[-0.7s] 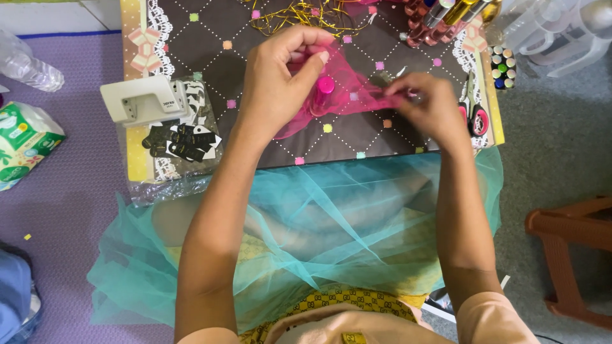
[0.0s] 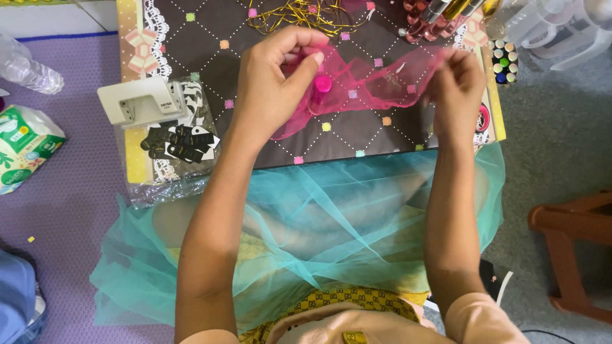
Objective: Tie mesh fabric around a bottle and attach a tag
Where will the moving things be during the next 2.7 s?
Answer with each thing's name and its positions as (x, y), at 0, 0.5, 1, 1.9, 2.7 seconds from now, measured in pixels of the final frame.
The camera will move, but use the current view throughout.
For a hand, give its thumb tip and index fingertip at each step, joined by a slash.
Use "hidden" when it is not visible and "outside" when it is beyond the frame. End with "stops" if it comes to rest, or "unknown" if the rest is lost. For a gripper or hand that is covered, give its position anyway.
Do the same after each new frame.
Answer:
pink mesh fabric: (350, 86) (340, 89) (332, 81) (315, 87) (300, 91)
small bottle with pink cap: (320, 94) (320, 94) (319, 94) (316, 95) (301, 105)
left hand: (317, 56)/(328, 45) (321, 57)/(331, 45) (326, 55)/(340, 44) (274, 140)/(259, 115) (273, 107)/(272, 108)
right hand: (432, 63)/(436, 59) (345, 100)/(353, 61) (325, 102)/(330, 52) (319, 76)/(321, 68) (307, 82)/(307, 77)

